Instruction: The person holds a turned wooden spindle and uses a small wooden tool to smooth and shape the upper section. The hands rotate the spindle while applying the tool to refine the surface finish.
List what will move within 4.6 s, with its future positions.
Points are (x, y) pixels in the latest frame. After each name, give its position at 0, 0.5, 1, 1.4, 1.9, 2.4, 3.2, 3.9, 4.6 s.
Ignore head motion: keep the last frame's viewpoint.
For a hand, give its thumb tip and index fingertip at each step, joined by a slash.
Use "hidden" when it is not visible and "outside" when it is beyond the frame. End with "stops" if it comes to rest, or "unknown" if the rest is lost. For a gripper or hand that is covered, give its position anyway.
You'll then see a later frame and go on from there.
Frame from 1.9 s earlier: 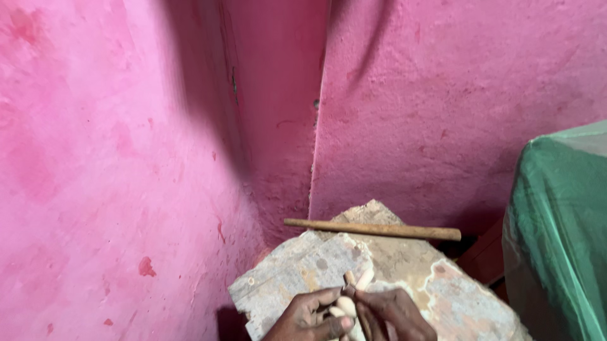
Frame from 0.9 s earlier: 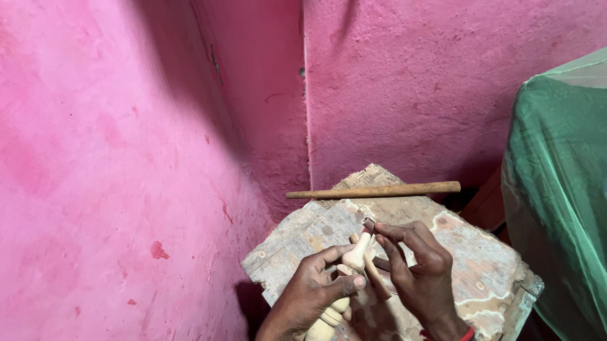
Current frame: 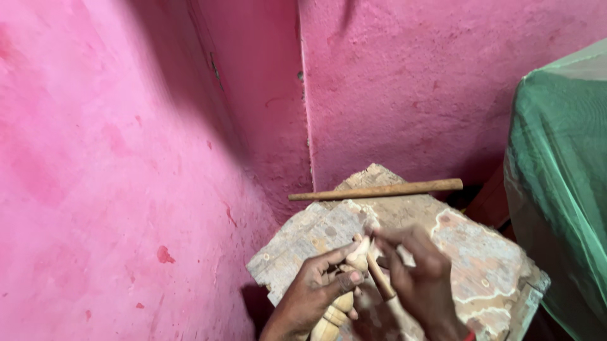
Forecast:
small brown sandpaper roll: (373, 231) (369, 229) (358, 248) (370, 226) (361, 241) (356, 249) (370, 231) (356, 249) (370, 226)
right hand: (381, 249)/(375, 235) (379, 247)/(374, 237) (370, 255)/(365, 243) (379, 252)/(373, 235) (372, 254)/(370, 242) (371, 256)/(364, 240) (381, 248)/(377, 232) (371, 255)/(367, 240) (378, 251)/(375, 235)

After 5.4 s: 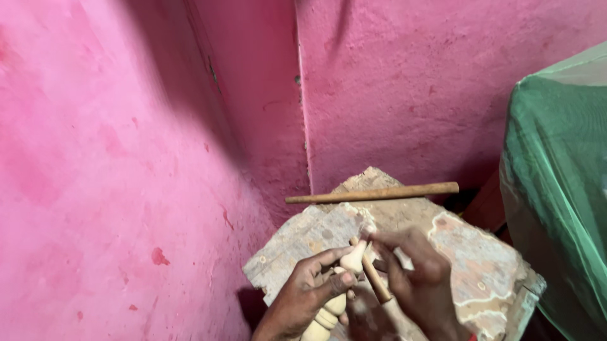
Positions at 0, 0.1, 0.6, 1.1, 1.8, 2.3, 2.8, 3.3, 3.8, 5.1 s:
small brown sandpaper roll: (366, 235) (373, 234) (367, 233) (354, 253) (370, 229) (359, 247) (356, 254) (370, 234) (364, 234) (358, 256)
left hand: (349, 278)/(360, 255) (353, 277)/(362, 259) (353, 281)/(361, 257) (356, 280)/(362, 259) (356, 283)/(361, 255) (356, 278)/(358, 261) (354, 273)/(360, 262) (347, 267)/(363, 256) (350, 273)/(351, 264) (343, 268)/(363, 258)

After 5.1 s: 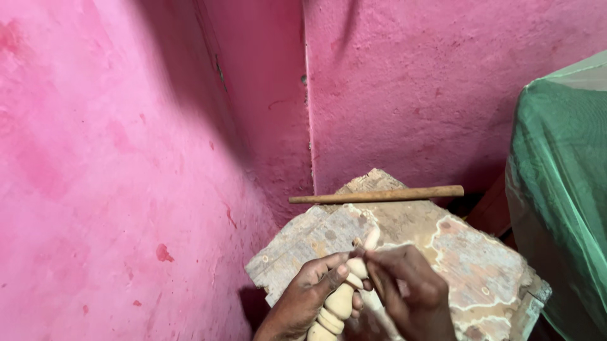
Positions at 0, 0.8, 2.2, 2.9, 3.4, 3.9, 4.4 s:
pale turned wooden spindle: (333, 317) (327, 293) (345, 254) (377, 261) (359, 249) (307, 244) (323, 239)
small brown sandpaper roll: (360, 253) (399, 231) hidden hidden hidden (366, 262) (398, 216)
left hand: (345, 265)/(365, 255) (321, 228)/(338, 225) (281, 179)/(292, 187) (228, 167)/(255, 165) (345, 219)/(340, 197) (294, 208)/(303, 195) (316, 201)/(321, 186)
right hand: (373, 254)/(370, 240) (408, 237)/(399, 227) (360, 281)/(375, 274) (393, 320)/(360, 291) (360, 282)/(349, 264) (381, 256)/(375, 256) (412, 219)/(406, 215)

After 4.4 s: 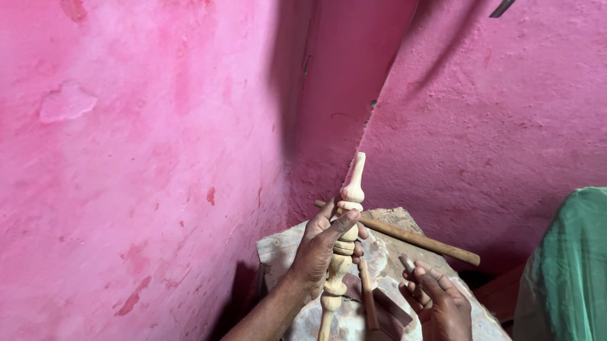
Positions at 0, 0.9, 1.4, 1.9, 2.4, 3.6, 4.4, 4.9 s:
pale turned wooden spindle: (342, 247) (344, 258) (346, 260) (346, 261) (343, 266) (348, 291) (345, 288) (345, 295)
small brown sandpaper roll: (408, 264) (422, 253) (407, 247) (411, 252) (405, 257) (417, 256) (409, 257) (399, 259)
left hand: (354, 211)/(359, 203) (361, 223)/(362, 211) (362, 227)/(364, 211) (361, 229)/(363, 214) (358, 235)/(362, 222) (375, 263)/(373, 244) (374, 276)/(373, 243) (372, 268)/(375, 247)
right hand: (421, 272)/(415, 267) (441, 257)/(430, 257) (417, 259)/(412, 251) (423, 262)/(414, 261) (420, 262)/(408, 268) (428, 268)/(414, 260) (421, 271)/(409, 265) (404, 271)/(398, 259)

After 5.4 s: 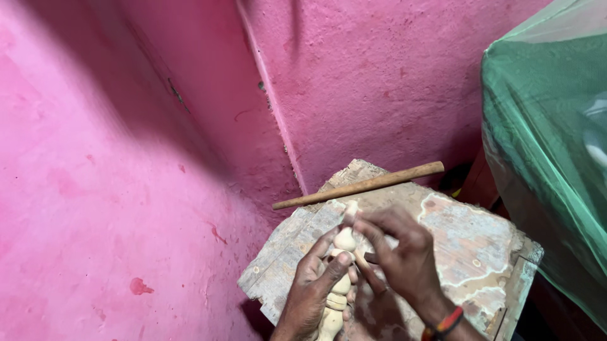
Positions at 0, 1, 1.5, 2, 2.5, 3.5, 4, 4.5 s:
pale turned wooden spindle: (337, 298) (329, 296) (336, 297) (334, 293) (313, 290) (297, 287) stops
small brown sandpaper roll: (349, 221) (346, 236) (347, 229) (353, 232) (343, 236) (344, 233) stops
left hand: (349, 254)/(347, 227) (337, 250)/(342, 228) (347, 251)/(342, 246) (332, 245)/(338, 243) (336, 248)/(328, 243) (344, 261)/(317, 231) (341, 254)/(318, 234) (342, 250)/(316, 228)
right hand: (361, 229)/(359, 220) (357, 237)/(351, 232) (364, 240)/(359, 230) (366, 235)/(360, 229) (357, 245)/(351, 232) (353, 238)/(352, 227) stops

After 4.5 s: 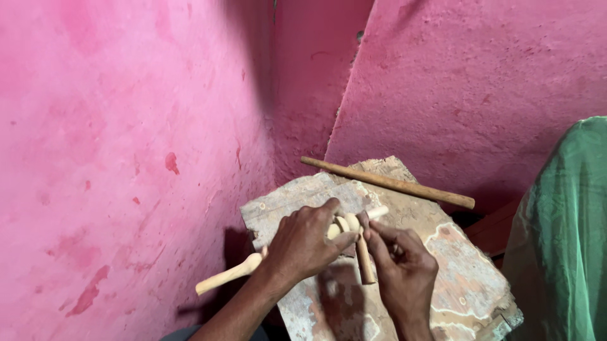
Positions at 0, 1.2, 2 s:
left hand: (358, 240)/(341, 207) (363, 249)/(349, 214) (356, 250)/(351, 217)

